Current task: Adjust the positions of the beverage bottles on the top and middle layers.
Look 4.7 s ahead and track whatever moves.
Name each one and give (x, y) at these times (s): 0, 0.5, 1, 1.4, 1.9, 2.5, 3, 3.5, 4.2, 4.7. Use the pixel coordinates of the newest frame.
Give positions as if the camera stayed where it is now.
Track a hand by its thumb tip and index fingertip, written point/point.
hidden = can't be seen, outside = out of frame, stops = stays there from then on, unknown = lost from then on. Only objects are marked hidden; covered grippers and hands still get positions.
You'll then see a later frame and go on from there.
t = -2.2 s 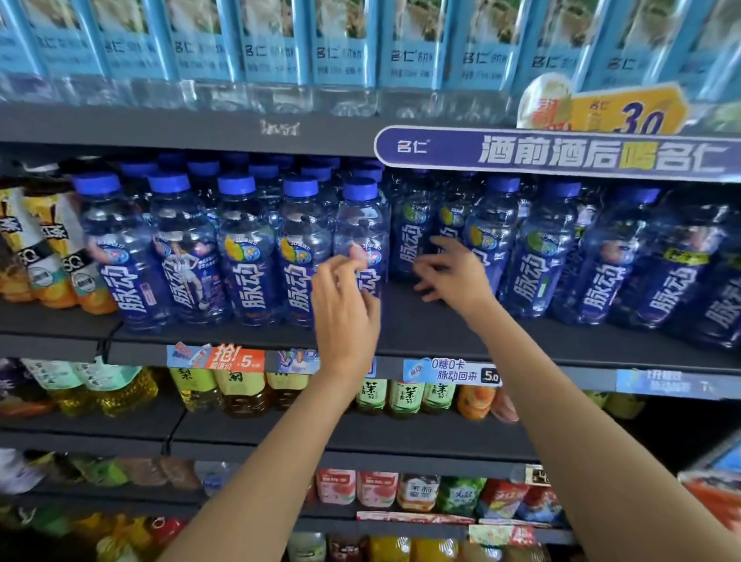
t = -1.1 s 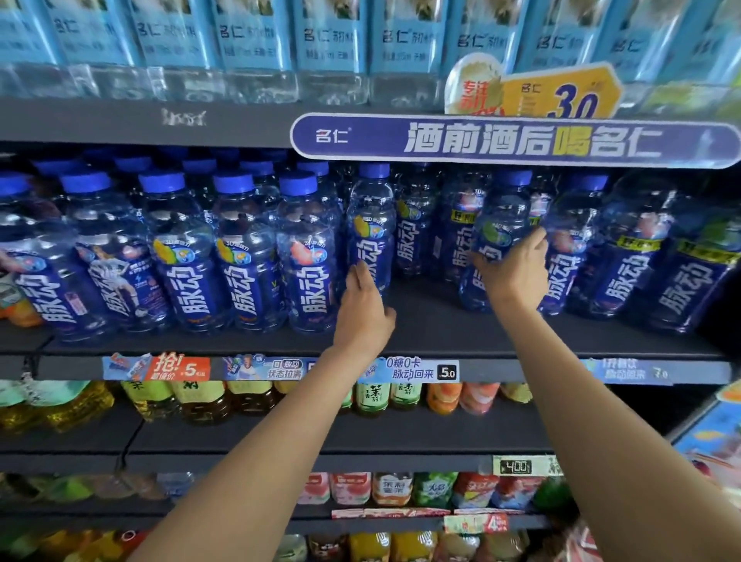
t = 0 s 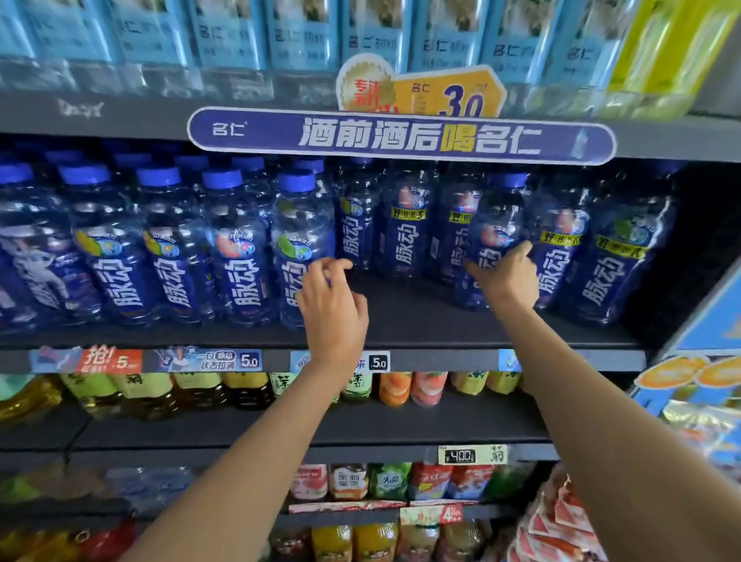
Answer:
small blue Mizone bottle, peach label: (496, 238) (366, 227) (361, 228) (361, 228) (361, 228) (361, 228) (356, 228) (355, 246) stops
large blue Mizone bottle, peach label: (558, 241) (558, 241) (558, 241) (550, 239) (541, 241) (422, 236) stops
large blue Mizone bottle, lime label: (619, 249) (619, 249) (619, 249) (619, 249) (619, 249) (619, 249) (619, 249) (619, 249) (634, 237) (607, 238)
left hand: (350, 300)/(349, 270) (333, 295)/(340, 264) (409, 300)/(407, 268) (418, 299)/(415, 267) (412, 298)/(406, 266) (348, 288)/(335, 261) (308, 277)/(268, 251) (307, 277)/(268, 249) (447, 263)/(390, 233) (442, 266)/(382, 250)
right hand: (465, 259)/(520, 250) (338, 259)/(386, 237) (509, 242)/(553, 220) (522, 238)/(598, 215) (512, 247)/(576, 236) (403, 243)/(458, 221) (339, 245)/(384, 219) (335, 267)/(385, 238) (556, 249)/(621, 223) (566, 266)/(635, 266)

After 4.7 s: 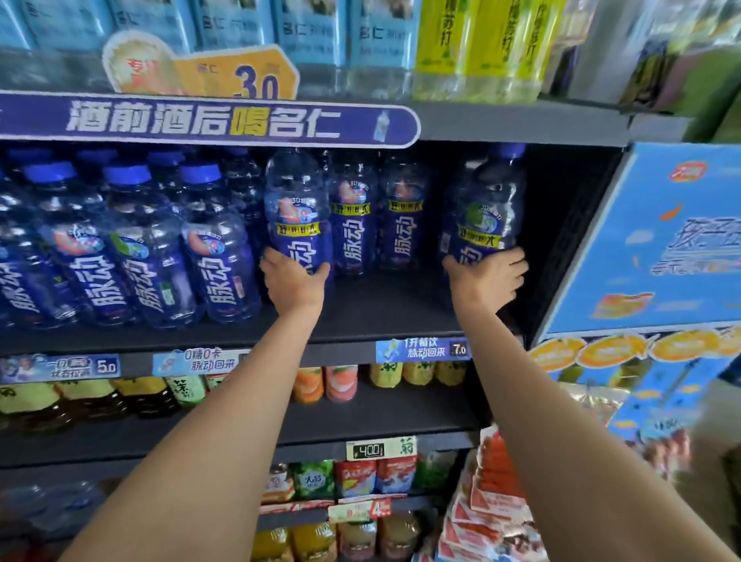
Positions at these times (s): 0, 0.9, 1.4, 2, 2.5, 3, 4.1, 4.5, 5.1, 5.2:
large blue Mizone bottle, peach label: (299, 226) (375, 233) (375, 233) (375, 233) (375, 233) (375, 233) (296, 227) (296, 227) (281, 229) (281, 229)
large blue Mizone bottle, lime label: (486, 226) (442, 225) (442, 225) (442, 225) (442, 225) (442, 225) (442, 225) (439, 224) (353, 229) (352, 227)
left hand: (325, 260)/(263, 245) (230, 225)/(167, 174) (218, 223)/(163, 159) (225, 231)/(167, 167) (228, 298)/(185, 283) (238, 301)/(220, 294) (309, 265)/(256, 236) (323, 258)/(257, 234) (321, 283)/(285, 245) (349, 285)/(318, 248)
right hand: (446, 255)/(510, 252) (259, 199)/(251, 151) (242, 167)/(242, 170) (243, 216)/(273, 174) (261, 254)/(265, 239) (300, 230)/(304, 225) (399, 218)/(414, 203) (402, 256)/(466, 241) (336, 255)/(381, 240) (383, 226)/(406, 227)

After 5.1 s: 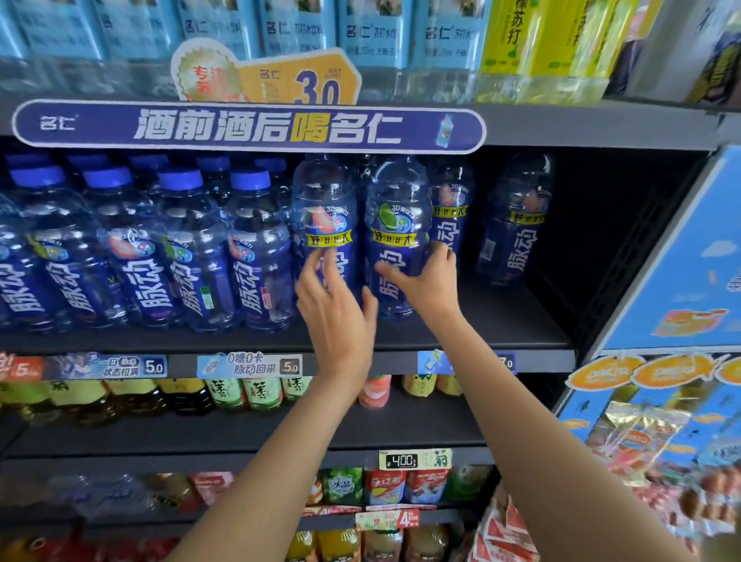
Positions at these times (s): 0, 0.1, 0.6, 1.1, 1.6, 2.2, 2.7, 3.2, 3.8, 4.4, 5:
large blue Mizone bottle, peach label: (515, 220) (515, 220) (519, 217) (467, 233) (470, 229) (470, 229) (470, 229) (461, 231) (466, 239) stops
large blue Mizone bottle, peach label: hidden hidden hidden (519, 208) (522, 205) (516, 201) (528, 233) (527, 235) (536, 241) stops
left hand: (364, 291)/(328, 251) (392, 293)/(362, 254) (411, 281)/(363, 260) (401, 285)/(359, 253) (487, 249)/(449, 189) (484, 244)/(443, 188) (473, 264)/(440, 207) (476, 277)/(419, 264) (427, 270)/(388, 265) (361, 282)/(300, 250) (344, 286)/(294, 248)
right hand: (378, 261)/(423, 247) (429, 232)/(451, 234) (479, 237)/(534, 228) (426, 263)/(486, 250) (501, 230)/(552, 209) (488, 235)/(527, 224) (489, 280)/(551, 269) (487, 288)/(552, 258) (481, 273)/(528, 235) (357, 246)/(422, 190) (358, 241)/(424, 196)

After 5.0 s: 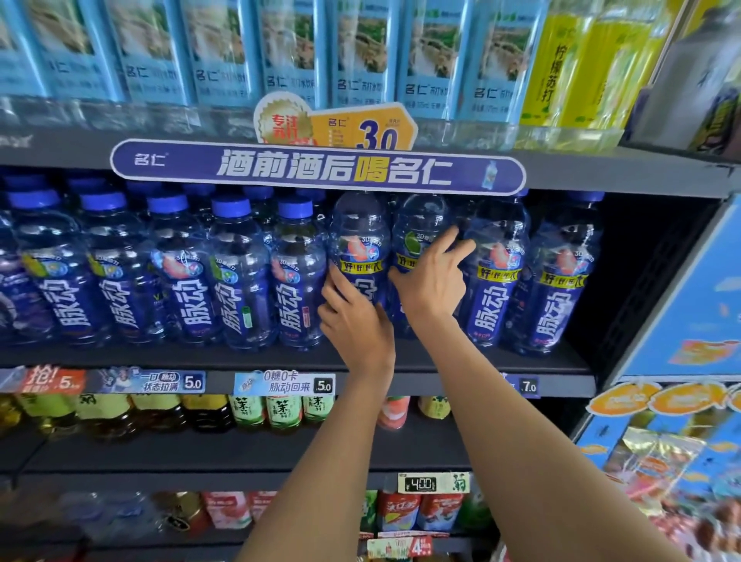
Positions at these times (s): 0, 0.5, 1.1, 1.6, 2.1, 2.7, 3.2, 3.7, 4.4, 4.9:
large blue Mizone bottle, lime label: (420, 257) (431, 267) (425, 269) (427, 271) (427, 271) (427, 271) (427, 271) (427, 271) hidden hidden
large blue Mizone bottle, peach label: (494, 270) (494, 270) (490, 268) (494, 269) (491, 267) (488, 287) (488, 287) (488, 287) hidden hidden
large blue Mizone bottle, peach label: (559, 275) (559, 275) (559, 275) (566, 272) (563, 273) (522, 300) hidden hidden hidden hidden
small blue Mizone bottle, yellow fruit label: (122, 269) (122, 269) (122, 269) (122, 269) (122, 269) (122, 269) (134, 264) (141, 260) (121, 272) (121, 272)
left hand: (376, 309)/(331, 272) (399, 311)/(358, 267) (435, 326)/(399, 319) (503, 326)/(459, 298) (495, 327)/(456, 304) (203, 329)/(178, 312) (140, 305)/(106, 300) (147, 308)/(107, 296) outside outside
right hand: (391, 268)/(454, 228) (413, 269)/(472, 230) (459, 297)/(517, 280) (535, 293)/(601, 279) (519, 323)/(574, 306) (252, 306)/(270, 287) (157, 288)/(211, 277) (171, 299)/(217, 279) outside outside

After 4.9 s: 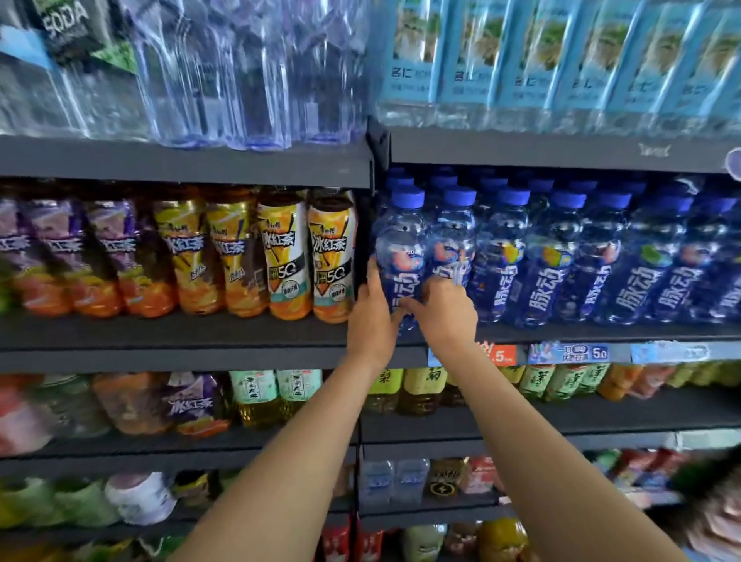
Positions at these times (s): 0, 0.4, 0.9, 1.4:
left hand: (404, 300)/(368, 251) (394, 304)/(362, 258) (178, 290)/(133, 278) (109, 293)/(99, 269)
right hand: (403, 297)/(425, 301) (399, 289)/(415, 293) (246, 289)/(276, 283) (160, 292)/(194, 272)

